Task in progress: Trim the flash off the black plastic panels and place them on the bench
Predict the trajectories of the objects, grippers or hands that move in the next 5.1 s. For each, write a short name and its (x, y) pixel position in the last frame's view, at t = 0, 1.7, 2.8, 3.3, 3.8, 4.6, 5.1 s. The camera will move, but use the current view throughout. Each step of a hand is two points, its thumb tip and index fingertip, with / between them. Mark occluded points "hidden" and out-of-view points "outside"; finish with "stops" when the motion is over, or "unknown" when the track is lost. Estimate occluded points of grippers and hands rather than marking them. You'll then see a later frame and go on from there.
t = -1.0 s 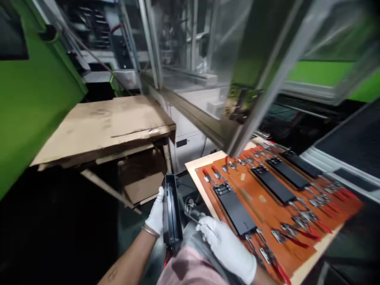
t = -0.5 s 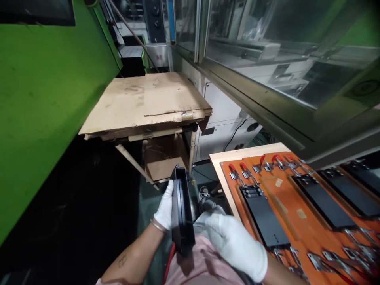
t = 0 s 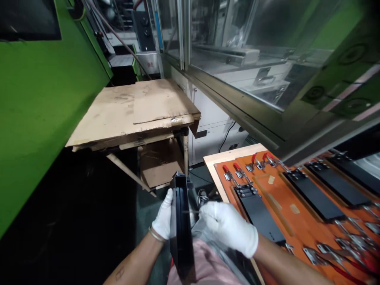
black plastic panel: (182, 226) (194, 226) (212, 217) (202, 212) (207, 220) stops
thin metal deburring tool: (195, 212) (223, 188) (225, 187) (224, 225) (227, 192) (236, 182) (231, 192)
left hand: (173, 187)/(177, 198) (194, 191)/(200, 207) (202, 188)/(203, 189) (193, 181)/(203, 189) (200, 185)/(211, 194) (203, 186)/(210, 187) (202, 187)/(211, 190)
right hand: (204, 219)/(208, 231) (238, 194)/(234, 201) (230, 196)/(234, 209) (236, 228)/(225, 231) (237, 199)/(235, 207) (240, 186)/(236, 193) (236, 192)/(232, 197)

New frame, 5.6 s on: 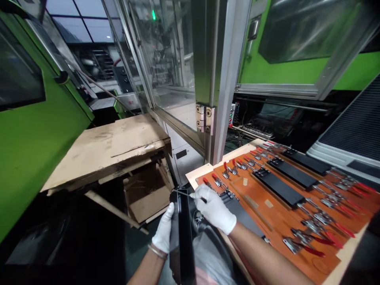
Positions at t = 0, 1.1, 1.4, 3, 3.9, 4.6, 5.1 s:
black plastic panel: (183, 237) (174, 234) (168, 219) (175, 211) (182, 218) (183, 215) (175, 208)
thin metal deburring tool: (190, 196) (218, 225) (207, 209) (192, 235) (196, 235) (196, 218) (195, 222)
left hand: (177, 203)/(184, 209) (162, 208)/(172, 208) (161, 196)/(171, 198) (164, 189)/(174, 188) (174, 191)/(183, 198) (173, 190)/(180, 194) (158, 189)/(168, 187)
right hand: (196, 198)/(197, 206) (208, 232)/(208, 238) (197, 223)/(203, 223) (204, 233)/(196, 238) (209, 235)/(201, 243) (208, 225)/(200, 228) (206, 230)/(198, 236)

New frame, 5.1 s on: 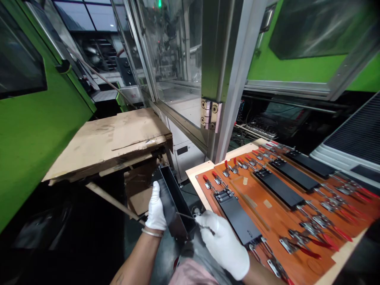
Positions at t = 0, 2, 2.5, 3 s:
black plastic panel: (174, 203) (183, 229) (178, 231) (185, 223)
thin metal deburring tool: (194, 219) (199, 173) (191, 205) (186, 192)
left hand: (158, 184)/(167, 182) (175, 192)/(184, 204) (167, 193)/(180, 198) (179, 199)/(177, 199)
right hand: (205, 226)/(195, 232) (205, 180)/(200, 182) (187, 208)/(183, 193) (192, 194)/(190, 202)

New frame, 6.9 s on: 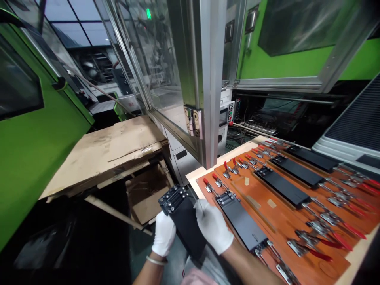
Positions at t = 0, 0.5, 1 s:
right hand: (197, 208)/(192, 214) (191, 206)/(186, 214) (186, 208)/(181, 217)

